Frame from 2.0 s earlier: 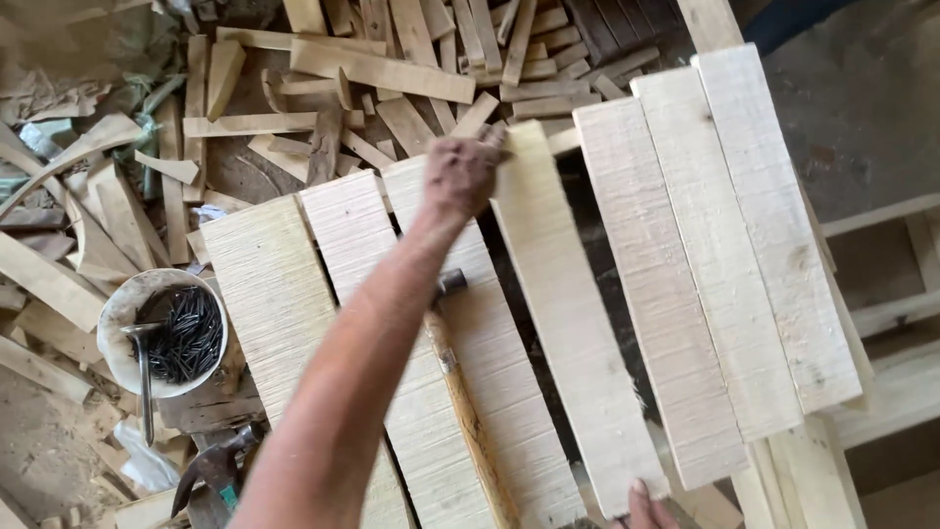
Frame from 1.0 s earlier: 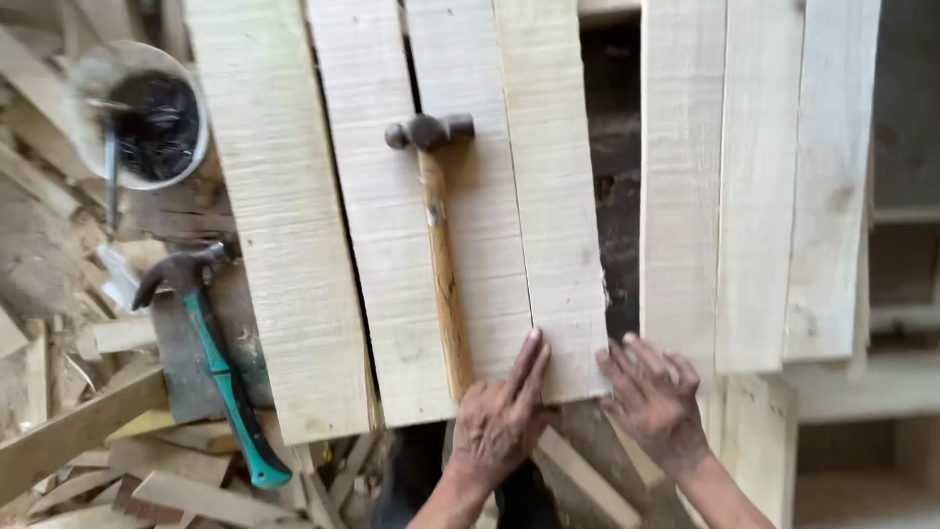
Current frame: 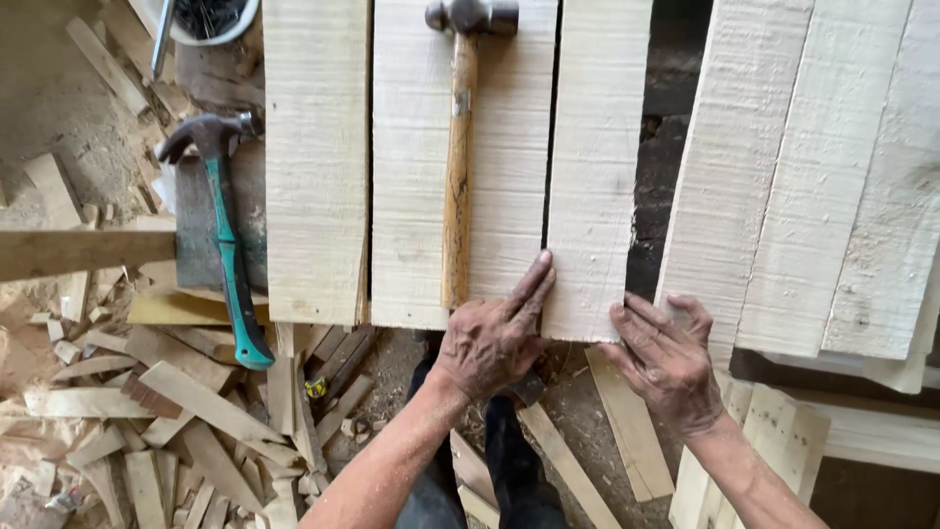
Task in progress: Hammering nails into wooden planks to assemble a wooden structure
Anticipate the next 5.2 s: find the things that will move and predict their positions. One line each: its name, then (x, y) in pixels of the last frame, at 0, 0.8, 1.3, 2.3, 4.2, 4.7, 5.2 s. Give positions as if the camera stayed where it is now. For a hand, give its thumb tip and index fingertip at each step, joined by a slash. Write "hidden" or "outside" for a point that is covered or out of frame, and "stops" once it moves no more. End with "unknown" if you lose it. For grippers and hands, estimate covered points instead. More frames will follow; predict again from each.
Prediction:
ball-peen hammer with wooden handle: (460, 144) (460, 144) (460, 144) (728, 424) hidden hidden (646, 314)
yellowish wooden plank: (596, 125) (600, 128) (570, 116) (599, 153) (598, 137) (594, 172) (581, 177)
small bunch of dark nails: hidden hidden (452, 448) hidden hidden hidden (523, 204)
left hand: (537, 330)/(551, 266) (543, 374)/(533, 344) (463, 444)/(465, 442) (601, 341)/(602, 327) (608, 253)/(630, 237) (625, 275)/(650, 247) (515, 187)/(525, 173)
right hand: (600, 335)/(610, 305) (609, 339)/(611, 311) (479, 277)/(523, 237) (691, 494)/(695, 478) unknown

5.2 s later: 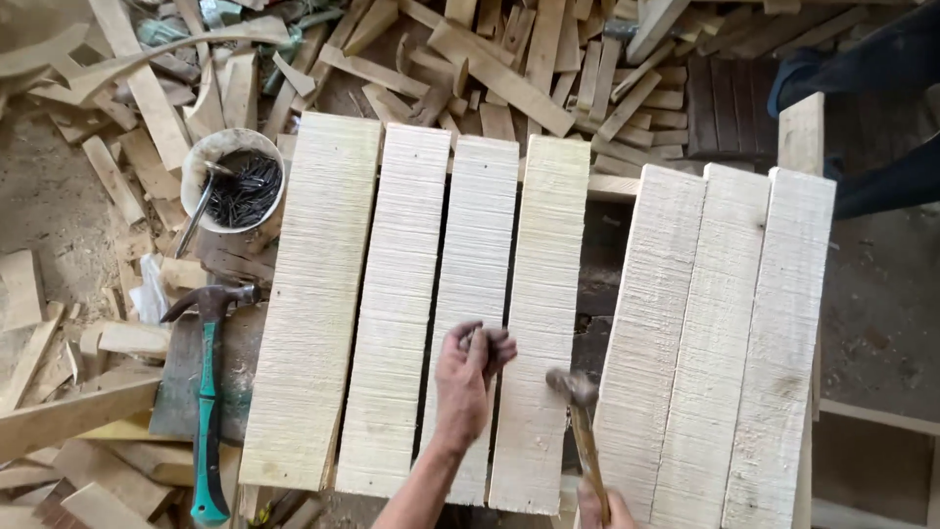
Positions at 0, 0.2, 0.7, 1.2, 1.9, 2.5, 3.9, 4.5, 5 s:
ball-peen hammer with wooden handle: (585, 441) (576, 385) (569, 409) (585, 368) (597, 128) (607, 175) (663, 130) (659, 72) (577, 141)
small bunch of dark nails: (485, 342) (485, 275) (509, 177) hidden hidden hidden hidden hidden hidden
left hand: (479, 330)/(489, 318) (484, 257)/(492, 260) (535, 179)/(527, 163) (549, 156)/(549, 159) (537, 155)/(552, 150) (538, 134)/(530, 144) (538, 134)/(523, 150) (534, 126)/(528, 138) (532, 118)/(520, 136)
right hand: (579, 475)/(581, 482) (573, 436)/(576, 449) (565, 458)/(566, 473) (579, 456)/(589, 430) (597, 221)/(603, 245) (611, 259)/(601, 296) (654, 246)/(652, 273) (638, 223)/(630, 238) (576, 240)/(588, 267)

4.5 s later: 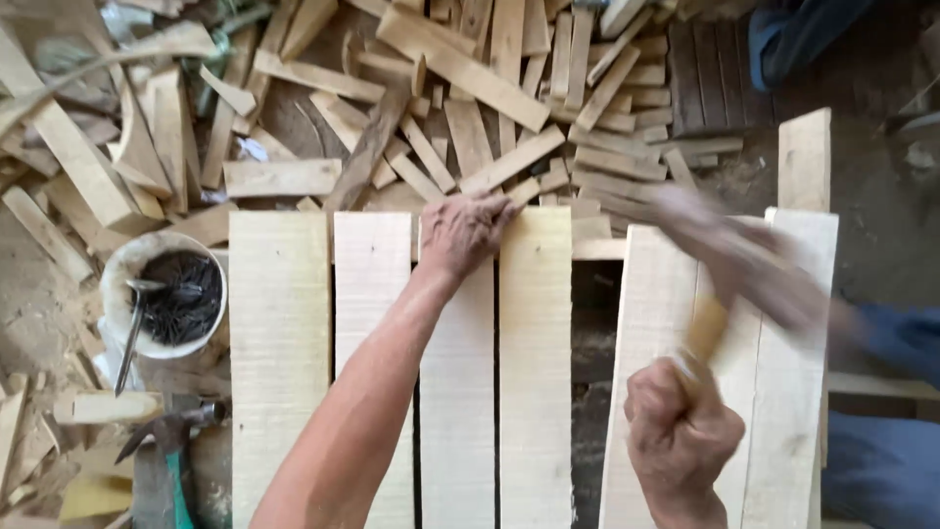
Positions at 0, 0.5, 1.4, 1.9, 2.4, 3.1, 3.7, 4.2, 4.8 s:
ball-peen hammer with wooden handle: (705, 335) (577, 317) (707, 497) outside stops
pinkish wooden plank: (646, 367) (646, 367) (646, 367) (637, 396) (613, 377) (612, 389) (624, 410) (634, 429) (639, 432)
left hand: (513, 202)/(507, 209) (510, 201)/(497, 213) (543, 525)/(538, 510) outside outside outside/(600, 528) outside outside outside
right hand: (651, 370)/(643, 393) (573, 347)/(588, 371) (680, 490)/(700, 477) outside/(670, 513) (605, 522)/(655, 503) outside outside outside outside

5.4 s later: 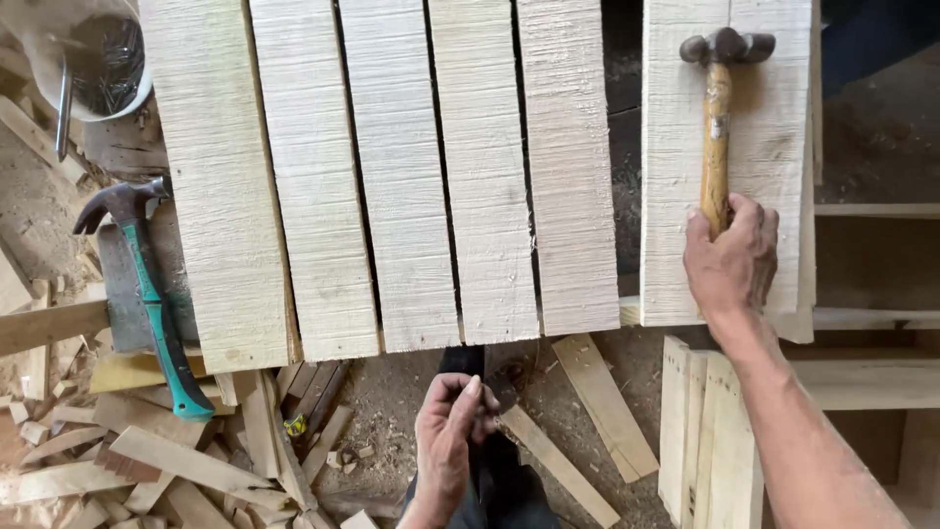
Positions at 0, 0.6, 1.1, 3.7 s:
ball-peen hammer with wooden handle: (717, 154) (720, 436) (706, 400) (628, 402)
left hand: (472, 387)/(480, 390) (571, 319)/(586, 315) (586, 312)/(594, 308) (567, 361)/(581, 279)
right hand: (700, 213)/(729, 200) (670, 496)/(669, 482) (662, 451)/(659, 429) (622, 444)/(614, 457)

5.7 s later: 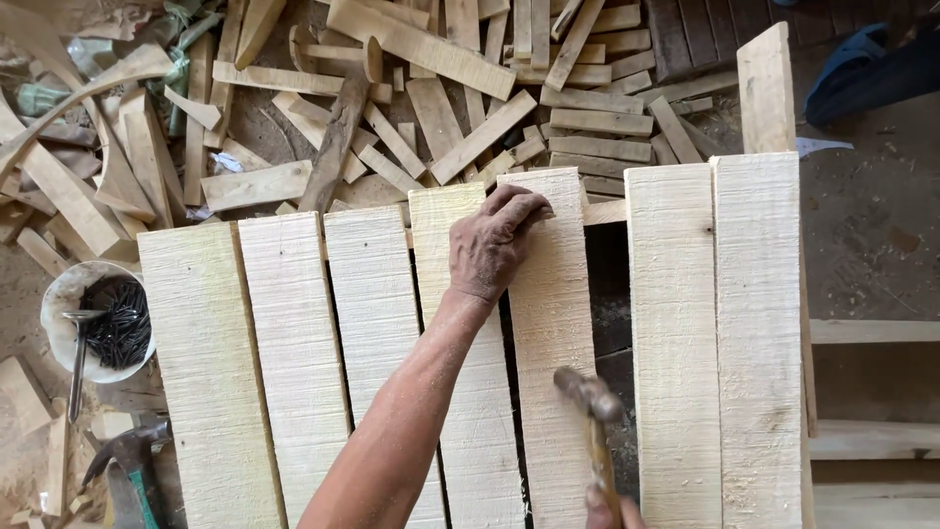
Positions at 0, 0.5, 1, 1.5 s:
ball-peen hammer with wooden handle: (599, 451) (604, 273) (661, 340) (655, 342)
left hand: (544, 208)/(546, 207) (529, 208)/(541, 206) (513, 182)/(517, 164) (513, 162)/(512, 172)
right hand: (601, 508)/(597, 489) (603, 328)/(615, 347) (651, 391)/(655, 403) (640, 383)/(629, 412)

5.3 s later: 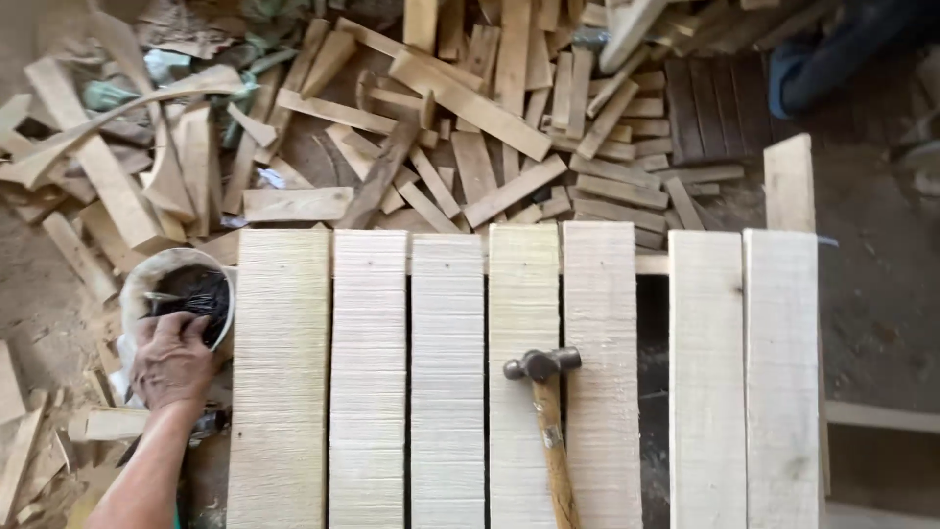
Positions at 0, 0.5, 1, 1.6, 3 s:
pale wooden plank with edge knot: (708, 411) (708, 411) (708, 411) (708, 411) (736, 402)
handful of dark nails: (188, 306) (240, 365) outside outside hidden
left hand: (199, 320)/(193, 323) (220, 339)/(230, 340) outside outside (728, 207)/(709, 200)

